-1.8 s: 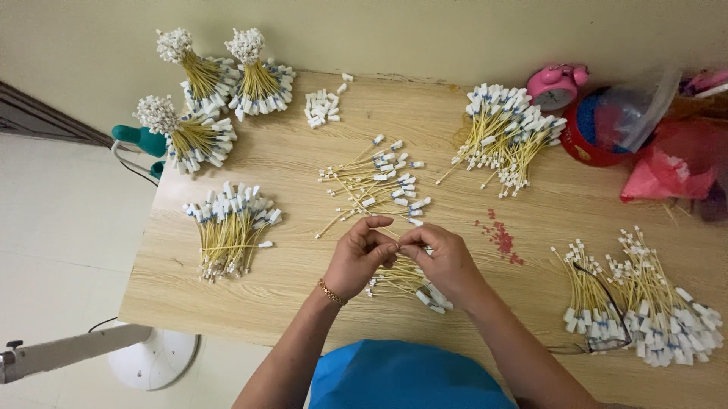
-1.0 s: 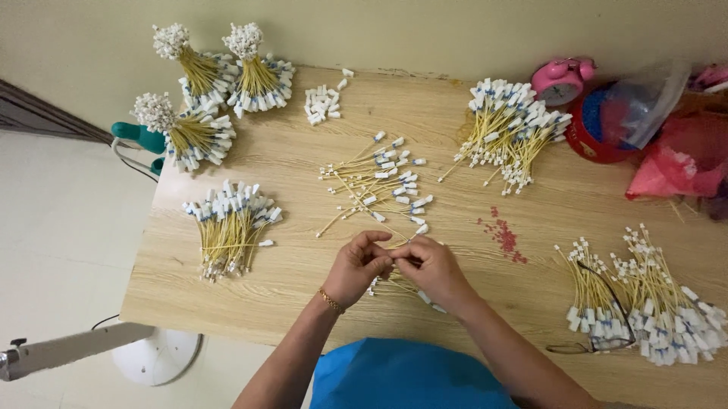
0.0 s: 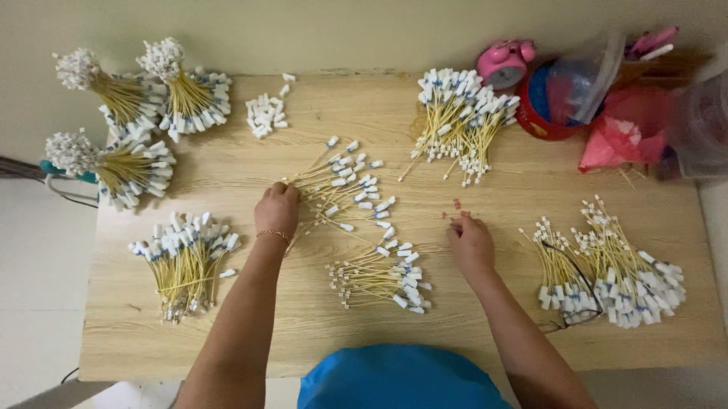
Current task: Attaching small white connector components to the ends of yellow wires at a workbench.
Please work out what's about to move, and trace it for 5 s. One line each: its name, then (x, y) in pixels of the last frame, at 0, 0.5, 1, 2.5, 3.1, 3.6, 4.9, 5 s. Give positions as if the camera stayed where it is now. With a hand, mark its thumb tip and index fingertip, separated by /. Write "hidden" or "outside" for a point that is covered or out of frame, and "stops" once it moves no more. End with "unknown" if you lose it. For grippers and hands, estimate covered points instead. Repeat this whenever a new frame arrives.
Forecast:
yellow wire with white connectors: (315, 208) (331, 217) (348, 244) (334, 255) (336, 254) (335, 257) hidden hidden
left hand: (293, 198)/(296, 195) (304, 205)/(301, 202) (332, 240)/(334, 236) (342, 255)/(341, 242) (340, 256)/(337, 239) (341, 258)/(340, 244) (309, 223)/(305, 223) (308, 224)/(305, 223)
right hand: (451, 229)/(455, 225) (450, 224)/(456, 226) (378, 244)/(375, 237) (356, 260)/(355, 253) (357, 262)/(350, 257) (356, 259)/(353, 256) (440, 223)/(449, 217) (441, 227)/(446, 230)

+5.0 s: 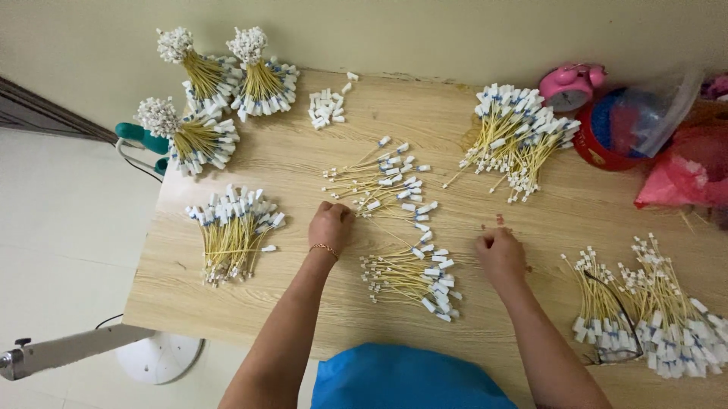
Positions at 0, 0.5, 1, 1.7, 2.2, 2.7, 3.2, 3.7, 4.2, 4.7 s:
yellow wire with white connectors: (383, 215) (381, 211) (399, 215) (403, 236) (392, 238) (403, 245) (393, 252) (393, 252) (393, 252) hidden
yellow wire with white connectors: (342, 226) (342, 226) (342, 226) (342, 226) (342, 226) (342, 226) (342, 226) (345, 228) (363, 225) (390, 249)
left hand: (351, 215)/(348, 214) (344, 215)/(343, 212) (367, 230)/(370, 223) (386, 245)/(384, 234) (382, 247)/(380, 234) (380, 263)/(379, 253) (343, 261)/(339, 253) (323, 241)/(320, 240) (332, 235)/(333, 230) (380, 240)/(382, 237)
right hand: (482, 238)/(487, 242) (454, 231)/(451, 234) (412, 236)/(409, 227) (396, 252)/(398, 245) (397, 252)/(395, 247) (391, 262)/(390, 261) (470, 231)/(474, 232) (476, 236)/(482, 238) (470, 230)/(471, 224) (412, 242)/(408, 239)

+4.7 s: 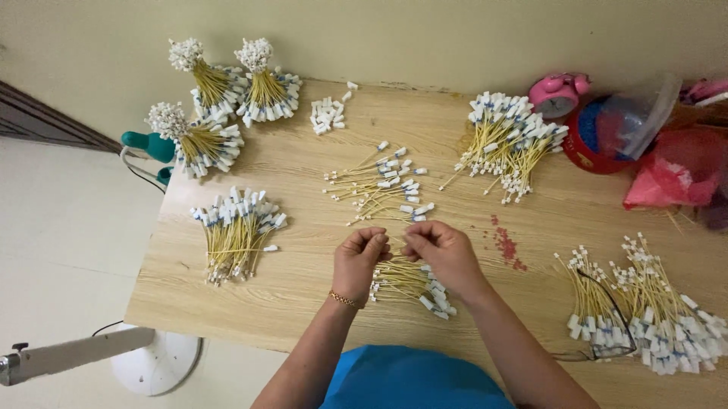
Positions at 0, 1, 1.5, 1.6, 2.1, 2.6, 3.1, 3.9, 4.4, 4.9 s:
yellow wire with white connectors: (394, 235) (389, 236) (389, 236) (388, 236) (393, 236) (390, 239) (396, 252) hidden hidden hidden
yellow wire with white connectors: hidden hidden hidden hidden hidden hidden (388, 235) (390, 239) (394, 248) (397, 249)
left hand: (381, 236)/(383, 233) (389, 245)/(386, 230) (385, 247)/(385, 231) (385, 247)/(384, 230) (388, 247)/(388, 231) (387, 249)/(388, 234) (354, 244)/(350, 242) (364, 231)/(363, 228) (364, 240)/(366, 239) (377, 237)/(377, 235)
right hand: (412, 236)/(408, 234) (396, 249)/(399, 244) (397, 249)/(396, 246) (396, 249)/(395, 246) (400, 250)/(397, 246) (397, 251)/(395, 247) (463, 241)/(465, 234) (471, 231)/(476, 232) (454, 233)/(461, 234) (401, 246)/(396, 239)

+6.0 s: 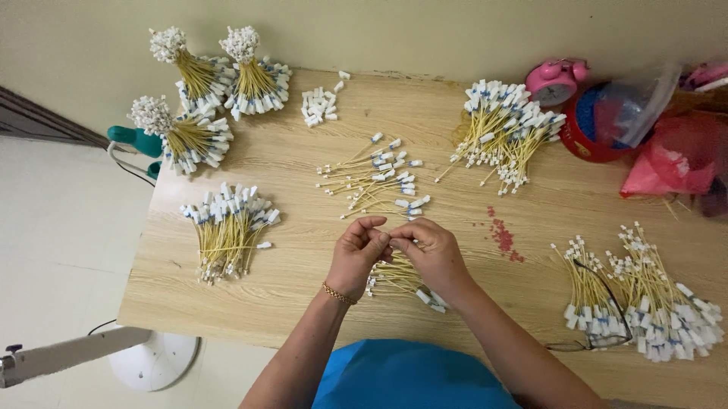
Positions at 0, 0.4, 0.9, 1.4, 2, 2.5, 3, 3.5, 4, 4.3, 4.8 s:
yellow wire with white connectors: (388, 232) (387, 235) (390, 241) (396, 246) (392, 243) (392, 243) hidden hidden hidden hidden hidden
yellow wire with white connectors: (372, 206) (372, 206) (372, 206) (372, 206) (376, 204) (394, 208) (405, 217) (415, 218) (402, 227) (394, 231) (394, 236)
left hand: (384, 236)/(385, 222) (382, 238)/(381, 223) (380, 240)/(381, 225) (376, 254)/(379, 247) (366, 213)/(364, 208) (373, 213)/(371, 211) (376, 229)/(379, 226) (381, 230)/(382, 223) (386, 236)/(381, 219) stops
right hand: (394, 242)/(393, 238) (392, 245)/(392, 241) (396, 247)/(390, 243) (413, 244)/(413, 243) (472, 222)/(483, 221) (444, 224)/(440, 218) (404, 228)/(400, 224) (401, 233)/(397, 228) (395, 243)/(398, 235) (398, 242)/(400, 238) (397, 248)/(395, 242)

